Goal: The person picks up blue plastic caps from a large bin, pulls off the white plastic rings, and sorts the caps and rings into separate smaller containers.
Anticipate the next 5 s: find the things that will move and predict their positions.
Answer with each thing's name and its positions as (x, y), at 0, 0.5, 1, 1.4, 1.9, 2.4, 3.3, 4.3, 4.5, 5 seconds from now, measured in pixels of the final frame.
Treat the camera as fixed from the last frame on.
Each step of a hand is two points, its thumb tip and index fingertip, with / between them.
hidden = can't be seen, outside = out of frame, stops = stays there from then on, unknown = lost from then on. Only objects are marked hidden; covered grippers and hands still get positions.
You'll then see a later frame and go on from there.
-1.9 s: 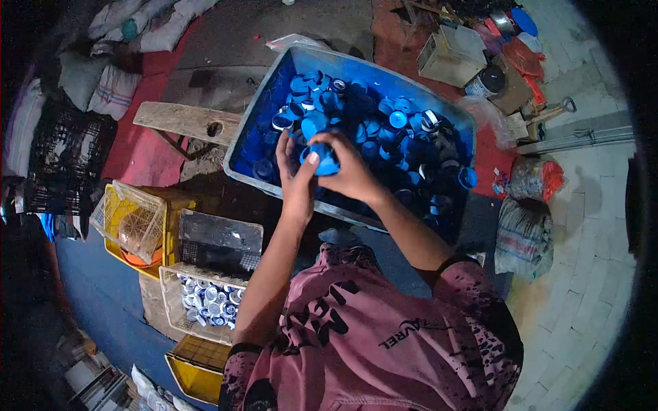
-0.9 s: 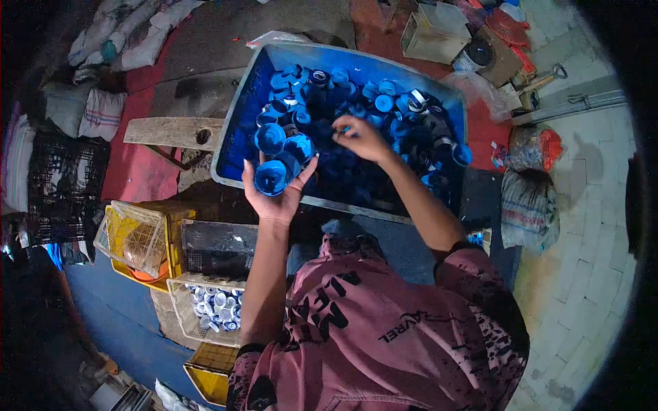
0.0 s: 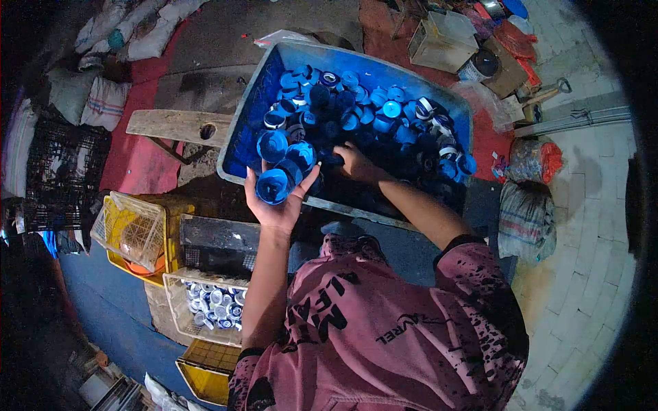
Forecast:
bunch of blue plastic caps: (282, 164) (285, 159) (295, 150) (312, 144) (297, 143) (236, 195) (245, 398) outside stops
left hand: (245, 169)/(273, 143) (248, 162)/(277, 138) (262, 151)/(291, 130) (269, 146)/(294, 127) (258, 148)/(283, 125) (207, 215)/(218, 187) (248, 409)/(241, 400) outside stops
right hand: (338, 167)/(332, 151) (356, 127)/(352, 126) (362, 120)/(351, 117) (334, 140)/(339, 131) (318, 143)/(321, 130) (253, 180)/(245, 164) (241, 396)/(234, 391) outside/(251, 410) outside outside

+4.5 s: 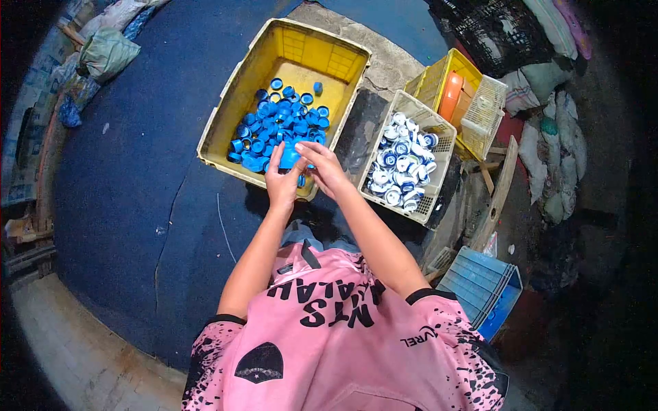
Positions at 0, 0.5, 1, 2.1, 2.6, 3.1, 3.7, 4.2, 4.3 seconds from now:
left hand: (306, 159)/(284, 144) (304, 164)/(275, 147) (345, 167)/(319, 153) (486, 277)/(484, 276) (501, 277)/(499, 277) (510, 268)/(509, 269) (512, 282)/(514, 274) (510, 284)/(511, 278) (509, 283)/(509, 277)
right hand: (300, 149)/(298, 144) (301, 143)/(302, 138) (363, 168)/(356, 165) (491, 307)/(490, 305) (487, 273)/(490, 269) (486, 268)/(488, 266) (502, 280)/(500, 280) stops

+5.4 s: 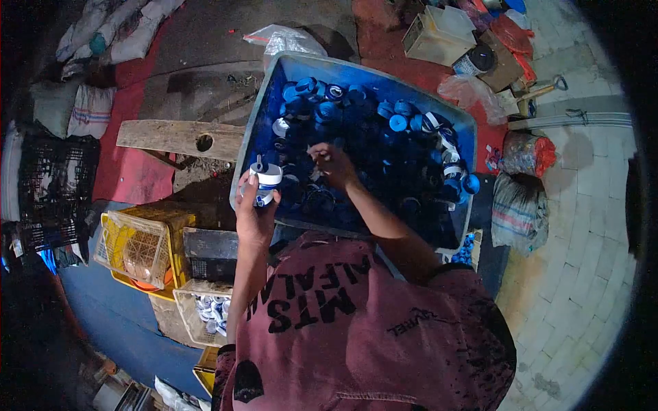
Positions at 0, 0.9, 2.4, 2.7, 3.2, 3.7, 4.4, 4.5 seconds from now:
bunch of white and navy caps: (264, 183) (265, 189) (243, 356) (224, 363) hidden hidden hidden hidden
left hand: (250, 179)/(254, 170) (249, 183)/(257, 176) (234, 362)/(234, 353) (219, 376)/(218, 366) (230, 368)/(231, 355) (242, 334)/(245, 329) (325, 239)/(331, 229) (341, 227)/(345, 217)
right hand: (315, 157)/(312, 149) (351, 139)/(335, 145) (229, 349)/(230, 353) (210, 350)/(213, 352) (224, 354)/(227, 348) (270, 333)/(270, 326) (436, 148)/(443, 136) (430, 136)/(435, 120)

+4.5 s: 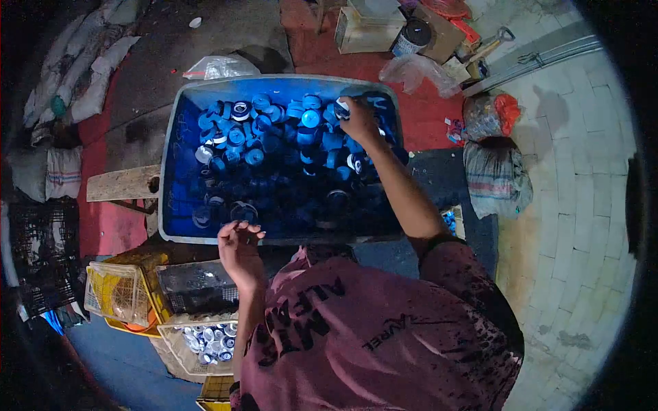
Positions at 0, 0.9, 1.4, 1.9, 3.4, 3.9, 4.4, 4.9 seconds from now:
bunch of white and navy caps: (343, 109) (331, 111) (238, 189) (236, 199) (204, 247) (194, 346) (203, 378) hidden
left hand: (229, 234)/(234, 224) (229, 217)/(236, 206) (218, 179)/(240, 168) (205, 184)/(227, 177) (181, 253)/(190, 234) (188, 353)/(186, 338) (200, 386)/(197, 378) (196, 384)/(199, 365)
right hand: (341, 119)/(341, 101) (322, 121)/(329, 104) (237, 211)/(233, 191) (256, 221)/(248, 204) (224, 248)/(218, 237) (189, 341)/(182, 328) (189, 373)/(188, 367) (188, 369)/(189, 365)

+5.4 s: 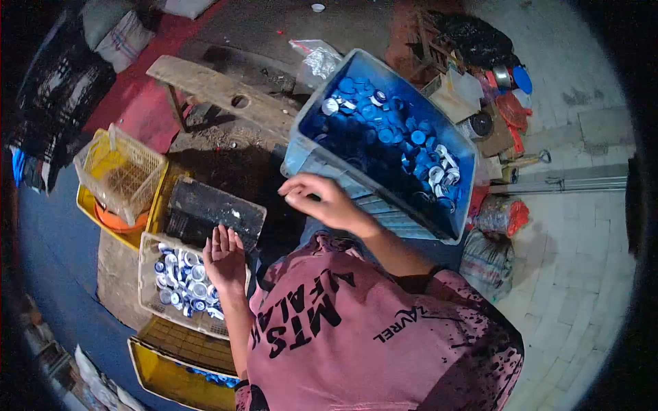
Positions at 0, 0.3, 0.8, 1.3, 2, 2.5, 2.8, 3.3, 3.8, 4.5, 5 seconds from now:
bunch of white and navy caps: (330, 106) (330, 106) (331, 105) (334, 106) (346, 107) (369, 120) (366, 130) (360, 130) (345, 138) (269, 200) (209, 309)
navy cap with white ring: (379, 98) (379, 98) (379, 98) (379, 98) (379, 98) (379, 98) (379, 98) (380, 99) (382, 103) (298, 180) (221, 273)
left hand: (207, 241)/(215, 229) (281, 167)/(295, 157) (319, 143)/(330, 139) (317, 150)/(327, 146) (319, 151)/(325, 146) (364, 122)/(350, 118) (353, 119)/(368, 118) (348, 120)/(360, 114) (333, 133)/(342, 118) (248, 212)/(253, 180) (199, 319)/(193, 304)
right hand: (289, 200)/(285, 192) (359, 117)/(358, 115) (334, 107)/(337, 101) (340, 107)/(343, 97) (350, 109)/(348, 110) (382, 130)/(380, 132) (372, 147)/(373, 128) (385, 103)/(387, 95) (380, 101)/(388, 99) (307, 161)/(289, 158) (203, 273)/(199, 278)

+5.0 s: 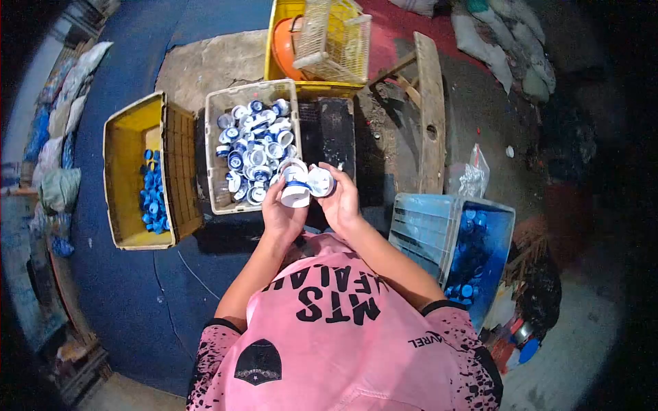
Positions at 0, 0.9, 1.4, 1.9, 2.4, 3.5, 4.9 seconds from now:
white plastic cap: hidden hidden hidden hidden hidden (467, 248) (481, 257)
left hand: (281, 177)/(292, 164) (276, 157)/(299, 156) (389, 175)/(402, 183) (471, 240)/(468, 245) (471, 242)/(466, 246) (473, 233)/(471, 236) (484, 251)/(484, 243)
right hand: (336, 168)/(320, 163) (338, 177)/(328, 177) (466, 249)/(466, 242) (471, 233)/(476, 223) (468, 225)/(469, 217) (427, 254)/(426, 255) (486, 285)/(485, 273)

